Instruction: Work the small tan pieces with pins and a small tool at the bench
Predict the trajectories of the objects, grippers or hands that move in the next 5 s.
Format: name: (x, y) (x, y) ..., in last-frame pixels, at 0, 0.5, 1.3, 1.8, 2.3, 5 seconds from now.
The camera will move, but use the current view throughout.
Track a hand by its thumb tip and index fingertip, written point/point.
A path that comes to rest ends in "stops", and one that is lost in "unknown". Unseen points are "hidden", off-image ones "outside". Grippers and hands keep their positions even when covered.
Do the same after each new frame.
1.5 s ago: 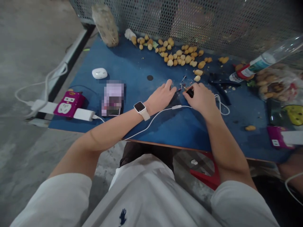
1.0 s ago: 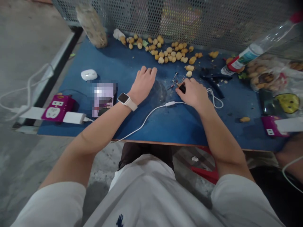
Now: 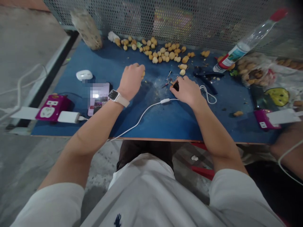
small tan gourd-shaped piece: (143, 74) (136, 70) (163, 81) (161, 82) (161, 82) (161, 86)
left hand: (140, 78)/(145, 76) (136, 74)/(135, 70) (122, 89)/(112, 75) (104, 98)/(86, 67) (99, 96)/(79, 74) unknown
right hand: (167, 87)/(173, 81) (166, 85)/(169, 79) (160, 87)/(157, 79) (158, 87)/(156, 79) (157, 88)/(156, 80) (155, 90)/(156, 85)

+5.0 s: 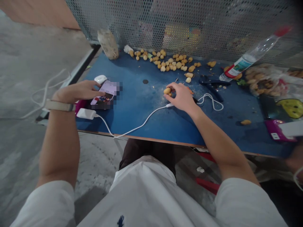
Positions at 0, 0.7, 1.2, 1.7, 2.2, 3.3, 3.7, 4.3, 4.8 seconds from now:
small tan gourd-shaped piece: (167, 91) (167, 90) (169, 90) (174, 88) (173, 90) (174, 90) (185, 80) (173, 90) (168, 93)
right hand: (162, 95)/(163, 90) (163, 95)/(164, 90) (165, 94)/(165, 88) (170, 92)/(172, 86) (169, 94)/(171, 89) (170, 93)/(171, 88) (178, 83)/(182, 76) (169, 94)/(170, 87) (167, 95)/(163, 91)

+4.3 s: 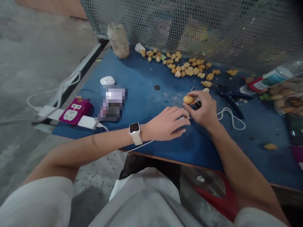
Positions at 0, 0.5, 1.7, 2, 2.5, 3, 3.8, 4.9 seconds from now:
small black rotary tool with white cord: (197, 105) hidden (200, 110) (192, 118) (191, 118) (191, 114) (190, 109) (189, 108)
small tan gourd-shaped piece: (188, 100) (182, 102) (172, 94) (173, 94) (174, 95) (172, 94) (173, 96) (174, 98)
left hand: (180, 127)/(185, 126) (183, 104)/(182, 104) (168, 96)/(174, 96) (168, 96)/(173, 97) (170, 97)/(175, 98) (172, 97)/(173, 98) (174, 100)/(173, 99) (173, 101)/(173, 99)
right hand: (184, 104)/(185, 96) (181, 105)/(177, 100) (183, 113)/(187, 110) (176, 122)/(180, 119) (176, 123)/(178, 120) unknown

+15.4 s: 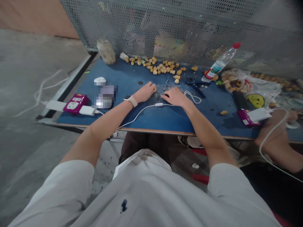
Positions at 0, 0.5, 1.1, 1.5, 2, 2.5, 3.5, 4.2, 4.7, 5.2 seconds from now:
small black rotary tool with white cord: (166, 96) (166, 91) (164, 92) (162, 91) (163, 91) stops
right hand: (161, 95)/(164, 101) (160, 89)/(162, 95) stops

